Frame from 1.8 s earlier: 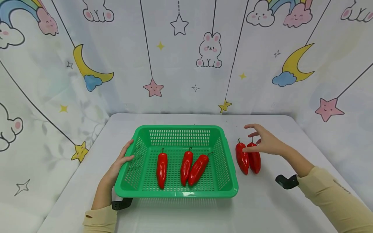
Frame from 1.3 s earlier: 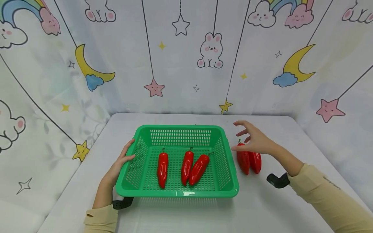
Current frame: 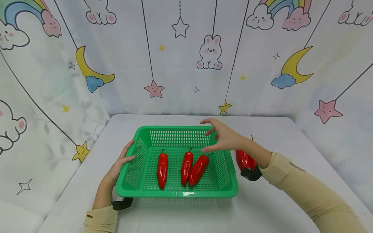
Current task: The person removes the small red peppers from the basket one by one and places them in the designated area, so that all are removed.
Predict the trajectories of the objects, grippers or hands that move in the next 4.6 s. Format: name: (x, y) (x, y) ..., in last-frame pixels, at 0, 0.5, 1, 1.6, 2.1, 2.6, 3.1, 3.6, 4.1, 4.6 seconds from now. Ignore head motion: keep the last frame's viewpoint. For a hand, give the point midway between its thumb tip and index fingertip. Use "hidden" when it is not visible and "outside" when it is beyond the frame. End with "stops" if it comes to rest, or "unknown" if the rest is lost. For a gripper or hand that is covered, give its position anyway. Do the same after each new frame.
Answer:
right hand: (202, 137) (189, 139) (179, 142) (167, 149) (163, 158) (159, 161) (156, 168) stops

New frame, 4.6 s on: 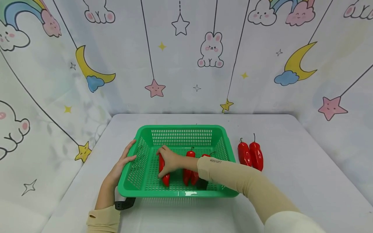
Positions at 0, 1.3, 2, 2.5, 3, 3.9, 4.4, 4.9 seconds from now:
red pepper: (163, 169) (175, 157) (192, 151) (205, 149) (220, 149) (242, 147) (255, 147) (266, 148)
right hand: (157, 166) (168, 155) (186, 148) (197, 144) (212, 145) (234, 143) (248, 144) (259, 144)

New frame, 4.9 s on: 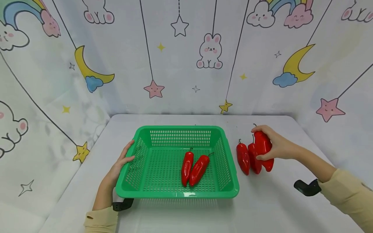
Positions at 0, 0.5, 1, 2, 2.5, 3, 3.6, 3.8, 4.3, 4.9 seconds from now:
red pepper: (264, 150) (271, 151) (273, 150) (269, 163) (264, 162) (261, 162) stops
right hand: (257, 146) (265, 146) (266, 146) (262, 158) (258, 158) (254, 157) (255, 158) (257, 156) (254, 142) (235, 136)

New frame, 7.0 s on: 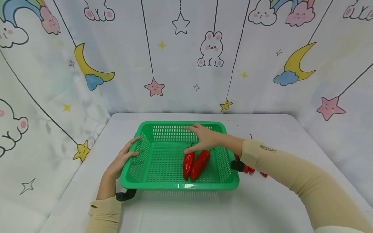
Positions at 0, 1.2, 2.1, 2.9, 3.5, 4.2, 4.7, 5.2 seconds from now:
red pepper: (188, 164) (188, 164) (186, 165) (185, 153) (197, 141) (221, 138) (236, 137) (252, 138)
right hand: (185, 140) (178, 157) (180, 161) (179, 151) (190, 141) (213, 136) (228, 135) (245, 137)

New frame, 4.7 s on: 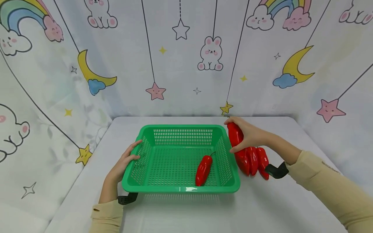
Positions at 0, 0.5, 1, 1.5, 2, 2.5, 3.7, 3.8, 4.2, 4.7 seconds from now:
red pepper: (236, 139) (252, 140) (269, 141) (276, 143) (277, 147) (276, 158) (272, 164) stops
right hand: (229, 138) (246, 139) (262, 139) (269, 141) (271, 146) (270, 158) (265, 162) (265, 162) (271, 151) (272, 141)

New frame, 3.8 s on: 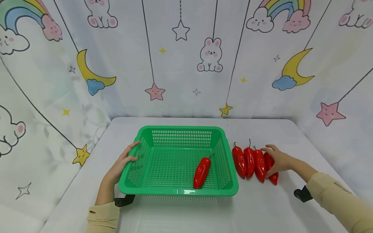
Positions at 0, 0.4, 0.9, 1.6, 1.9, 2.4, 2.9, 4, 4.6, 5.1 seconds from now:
right hand: (264, 164) (270, 154) (271, 143) (259, 137) (251, 137) (237, 139) (221, 142) (198, 156) (193, 168) (195, 171)

